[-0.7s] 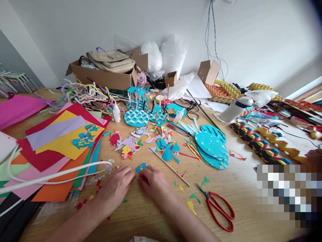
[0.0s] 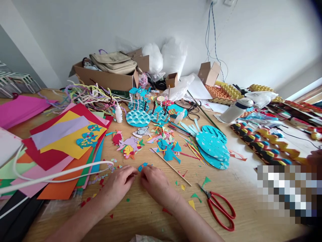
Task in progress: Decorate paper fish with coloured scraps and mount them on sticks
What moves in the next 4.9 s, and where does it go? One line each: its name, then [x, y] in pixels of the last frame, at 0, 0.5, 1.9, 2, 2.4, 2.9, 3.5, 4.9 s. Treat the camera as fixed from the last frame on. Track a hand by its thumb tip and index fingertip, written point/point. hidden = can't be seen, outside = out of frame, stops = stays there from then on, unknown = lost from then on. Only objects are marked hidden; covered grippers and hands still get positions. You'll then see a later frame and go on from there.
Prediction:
left hand: [132, 176]/[140, 176] [142, 174]/[143, 176] [132, 170]/[142, 173] [132, 170]/[142, 173] [135, 170]/[144, 173] [136, 171]/[144, 174] [133, 171]/[144, 173] [133, 172]/[144, 173]
right hand: [145, 176]/[142, 178] [147, 172]/[147, 176] [147, 171]/[145, 174] [147, 171]/[145, 174] [148, 170]/[146, 173] [149, 169]/[146, 171] [149, 169]/[145, 171] [152, 165]/[148, 168]

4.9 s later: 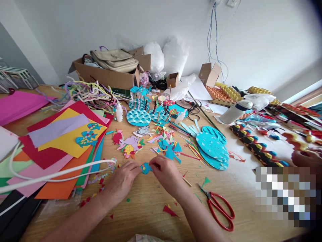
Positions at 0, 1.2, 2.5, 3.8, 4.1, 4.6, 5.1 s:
left hand: [133, 172]/[144, 172] [110, 174]/[116, 174] [126, 172]/[124, 172] [132, 173]/[143, 176] stops
right hand: [152, 165]/[148, 168] [152, 200]/[151, 206] [134, 175]/[131, 174] [150, 171]/[147, 174] [150, 171]/[148, 174] stops

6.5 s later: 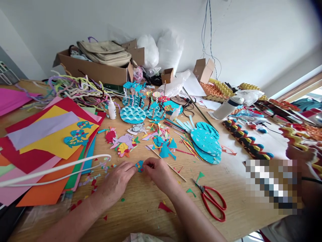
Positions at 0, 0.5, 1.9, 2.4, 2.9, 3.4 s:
left hand: [126, 172]/[139, 172] [126, 171]/[138, 172] [90, 191]/[96, 192] [116, 182]/[130, 179] [128, 176]/[139, 170] [129, 176]/[140, 171]
right hand: [145, 167]/[141, 170] [145, 169]/[140, 172] [158, 175]/[154, 178] [148, 171]/[144, 174] [144, 169]/[143, 171] [144, 170]/[143, 169]

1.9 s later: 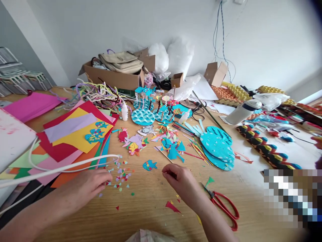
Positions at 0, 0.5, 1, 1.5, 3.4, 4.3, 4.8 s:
left hand: [106, 181]/[111, 183] [128, 177]/[140, 176] [138, 173]/[148, 169] [139, 173]/[149, 170] [91, 190]/[96, 193] [101, 185]/[103, 189] [138, 172]/[138, 171]
right hand: [166, 174]/[162, 177] [157, 170]/[153, 173] [152, 168]/[151, 170] [153, 169]/[152, 168] [162, 186]/[160, 192] [165, 187]/[162, 192] [146, 176]/[142, 176]

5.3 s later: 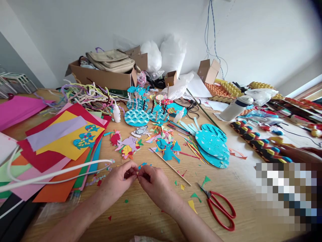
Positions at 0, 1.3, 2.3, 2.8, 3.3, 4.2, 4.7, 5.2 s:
left hand: [136, 175]/[139, 173] [130, 173]/[140, 174] [131, 173]/[141, 174] [131, 174]/[141, 174] [131, 174]/[141, 174] [123, 176]/[139, 171] [80, 195]/[85, 199] [115, 180]/[121, 184]
right hand: [142, 177]/[138, 180] [148, 169]/[146, 171] [148, 170]/[147, 168] [149, 166]/[146, 169] [147, 165]/[145, 168] [157, 159]/[154, 164] [160, 179]/[158, 186] [159, 184]/[155, 191]

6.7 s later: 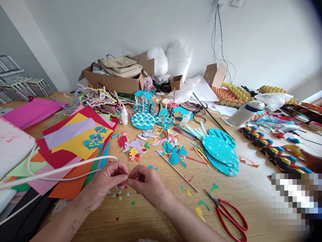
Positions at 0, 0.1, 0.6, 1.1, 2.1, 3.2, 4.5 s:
tiny light green paper scrap: [128, 178] [128, 178] [130, 178] [136, 176] [157, 166] hidden hidden
left hand: [128, 175]/[126, 176] [129, 175]/[127, 176] [132, 177]/[131, 176] [136, 176]/[134, 179] [140, 173]/[146, 176] [136, 178]/[145, 180] [137, 178]/[146, 179]
right hand: [129, 182]/[129, 182] [130, 182]/[130, 182] [135, 180]/[134, 182] [142, 176]/[140, 178] [160, 166]/[158, 169] [155, 167]/[153, 169] [154, 168]/[152, 171]

